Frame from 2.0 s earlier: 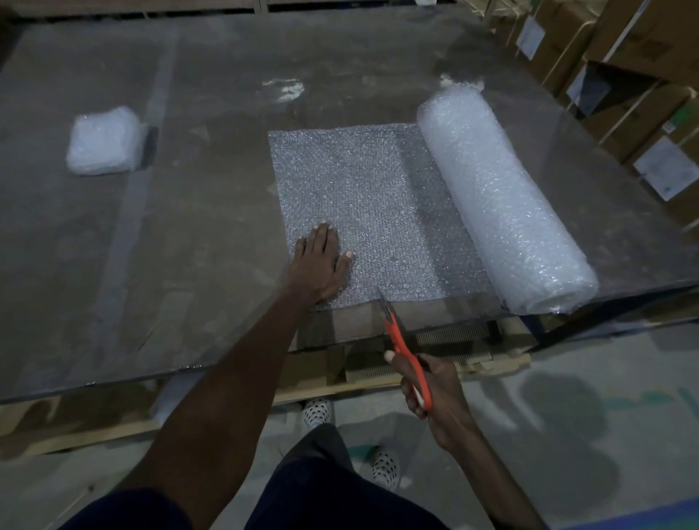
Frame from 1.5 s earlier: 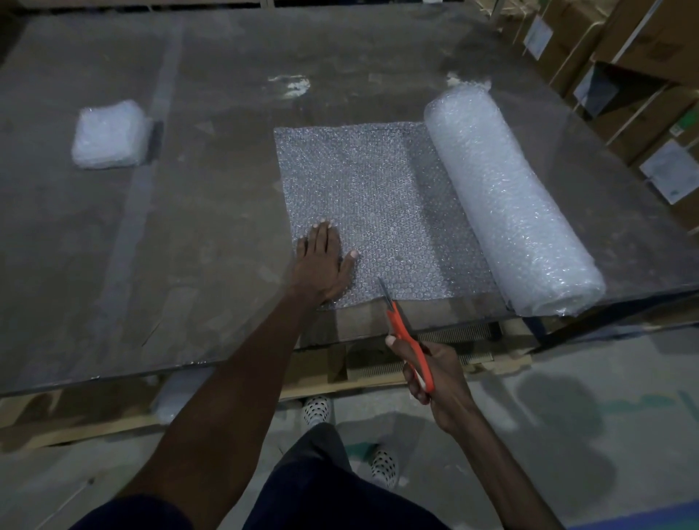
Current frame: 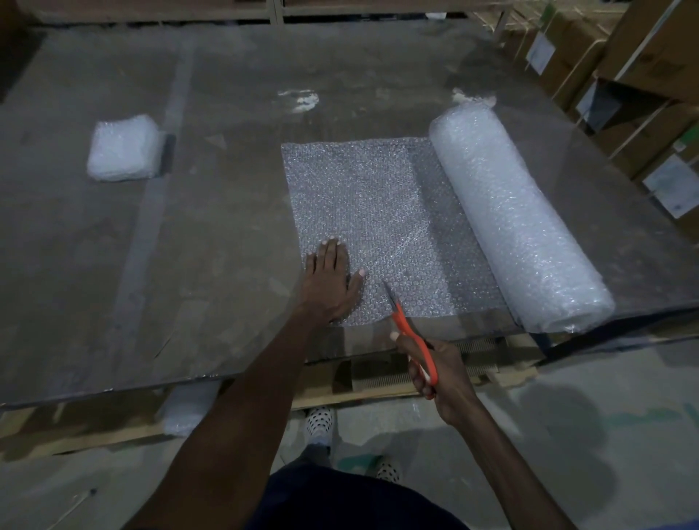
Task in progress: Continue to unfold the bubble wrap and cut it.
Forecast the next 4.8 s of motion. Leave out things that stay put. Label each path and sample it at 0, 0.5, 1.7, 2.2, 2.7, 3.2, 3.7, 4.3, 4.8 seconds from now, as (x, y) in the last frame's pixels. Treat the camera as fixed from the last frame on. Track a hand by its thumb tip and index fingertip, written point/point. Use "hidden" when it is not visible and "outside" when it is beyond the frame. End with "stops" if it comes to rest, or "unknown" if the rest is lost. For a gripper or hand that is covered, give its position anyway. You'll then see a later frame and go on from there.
orange-handled scissors: (408, 332) (405, 326) (397, 304) (396, 297) (392, 290) (390, 287) (385, 280) (381, 268) (376, 261)
left hand: (361, 270)/(339, 245) (359, 270)/(339, 243) (360, 271)/(339, 245) (356, 259)/(339, 244) (345, 236)/(330, 215) stops
right hand: (391, 338)/(402, 354) (389, 331)/(397, 345) (382, 307)/(393, 326) (380, 299)/(389, 318) (378, 297)/(389, 315) (375, 292)/(385, 309) (371, 284)/(379, 300) (365, 271)/(379, 290) (361, 264)/(374, 283)

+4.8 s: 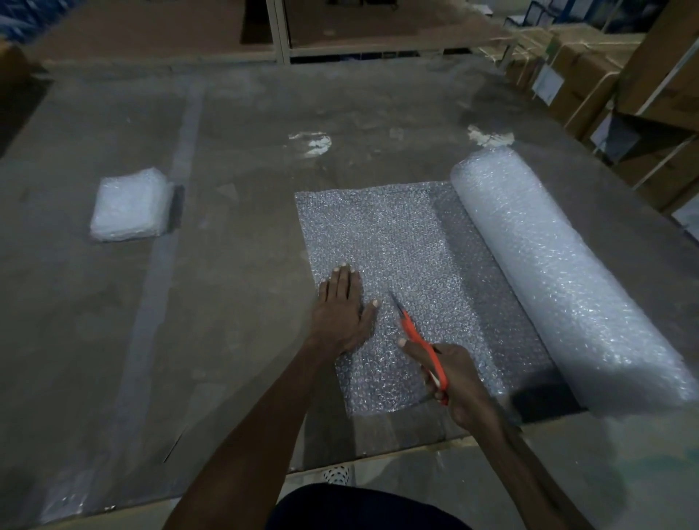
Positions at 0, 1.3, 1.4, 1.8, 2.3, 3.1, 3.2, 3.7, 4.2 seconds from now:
orange-handled scissors: (416, 338) (403, 308) (401, 306) (397, 303) (398, 298) (394, 284) (395, 285) (393, 279) (392, 273)
left hand: (374, 299)/(352, 270) (354, 264)/(335, 241) stops
right hand: (400, 342)/(414, 363) (387, 311)/(399, 332) (386, 311)/(398, 333) (383, 307)/(394, 329) (383, 302)/(395, 323) (380, 290)/(395, 309) (380, 292)/(395, 311) (379, 285)/(390, 303) (377, 277)/(390, 296)

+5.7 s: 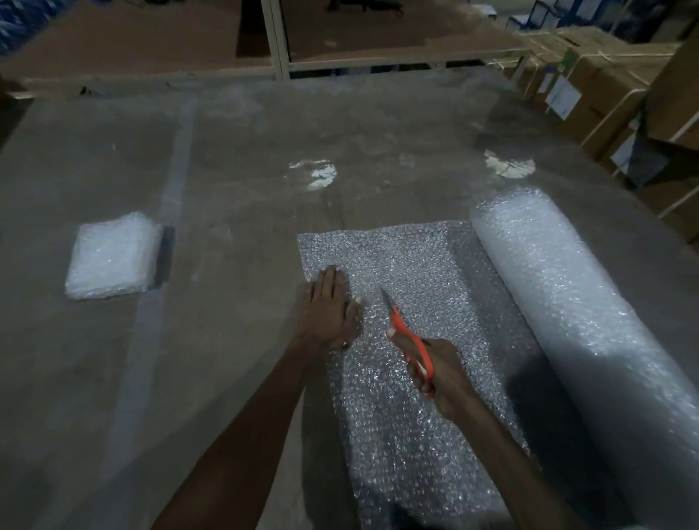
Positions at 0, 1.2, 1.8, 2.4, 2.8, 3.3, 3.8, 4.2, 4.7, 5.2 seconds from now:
orange-handled scissors: (404, 331) (395, 310) (392, 304) (390, 299) (388, 290) (385, 284) (383, 277) (383, 275) (379, 271) (377, 266)
left hand: (357, 296)/(338, 269) (357, 292)/(339, 265) (357, 292)/(339, 265) (356, 292)/(339, 265) (347, 266)/(334, 245) stops
right hand: (390, 336)/(396, 357) (380, 317)/(393, 337) (377, 310)/(389, 330) (375, 305)/(388, 322) (375, 296)/(387, 315) (371, 291)/(380, 308) (370, 284)/(384, 302) (369, 282)/(379, 301) (366, 279)/(379, 295) (364, 272)/(373, 293)

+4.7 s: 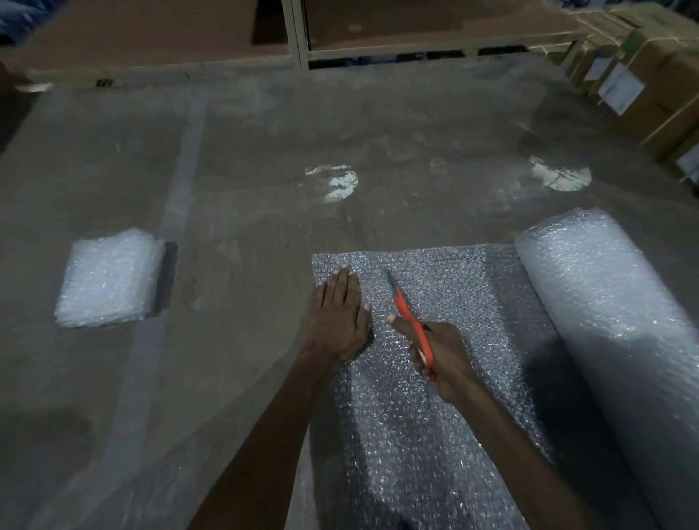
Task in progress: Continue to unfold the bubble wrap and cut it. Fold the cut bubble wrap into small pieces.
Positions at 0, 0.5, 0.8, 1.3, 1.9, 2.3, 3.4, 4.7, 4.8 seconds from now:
orange-handled scissors: (406, 313) (404, 304) (403, 302) (402, 297) (402, 295) (402, 292) (397, 281) (433, 329) (436, 328)
left hand: (364, 303)/(351, 272) (363, 303)/(351, 273) (363, 302)/(351, 272) (364, 302)/(350, 272) (364, 301)/(351, 270) (363, 301)/(351, 272) (364, 301)/(350, 271) (384, 420)/(360, 373) (381, 427)/(355, 378)
right hand: (390, 322)/(405, 341) (388, 312)/(397, 334) (386, 309)/(396, 327) (387, 307)/(396, 329) (386, 302)/(392, 325) (385, 298)/(392, 319) (380, 286)/(387, 307) (441, 359)/(450, 357) (430, 376)/(435, 370)

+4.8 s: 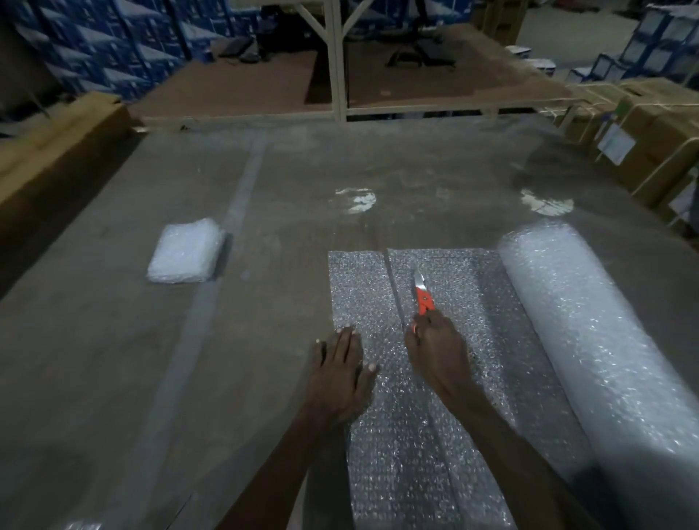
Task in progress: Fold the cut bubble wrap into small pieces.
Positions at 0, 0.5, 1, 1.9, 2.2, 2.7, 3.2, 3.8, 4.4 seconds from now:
bubble wrap strip: (386, 377) (339, 380) (302, 387) (289, 392) (292, 375) (287, 354) (299, 315) (299, 303) (299, 306)
left hand: (372, 361)/(357, 330) (324, 369)/(321, 335) (273, 403)/(277, 365) (272, 448)/(278, 419) (274, 449)/(278, 410) (268, 350)/(267, 360) (273, 282)/(273, 283) (277, 279)/(278, 276) (276, 316)/(279, 294)
right hand: (414, 328)/(420, 329) (337, 383)/(348, 357) (296, 393)/(316, 358) (296, 497)/(304, 495) (310, 424)/(315, 423) (313, 343)/(314, 341) (325, 274)/(326, 277) (318, 267)/(329, 258) (298, 325)/(311, 302)

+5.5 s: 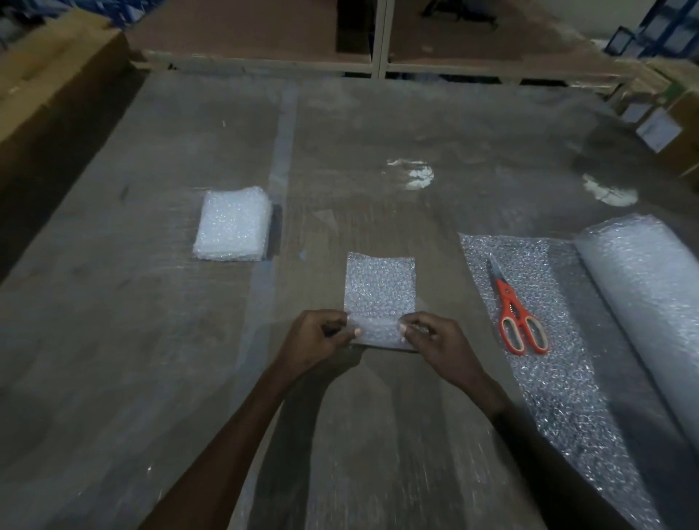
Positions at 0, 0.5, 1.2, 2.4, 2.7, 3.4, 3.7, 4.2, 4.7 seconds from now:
bubble wrap strip: (380, 303) (384, 285) (387, 279) (411, 290) (431, 305) (295, 258) (233, 217) (228, 214) (225, 215)
left hand: (360, 332)/(354, 328) (355, 271)/(351, 273) (362, 265)/(364, 255) (404, 295)/(379, 278) (417, 313)/(412, 292) (273, 253)/(262, 254) (211, 209)/(206, 211) (207, 202)/(199, 205) (208, 203)/(209, 191)
right hand: (400, 325)/(398, 323) (408, 273)/(414, 269) (412, 253)/(417, 250) (424, 286)/(421, 275) (443, 295)/(437, 281) (317, 255)/(318, 248) (260, 213)/(265, 208) (247, 204)/(256, 202) (233, 198)/(238, 187)

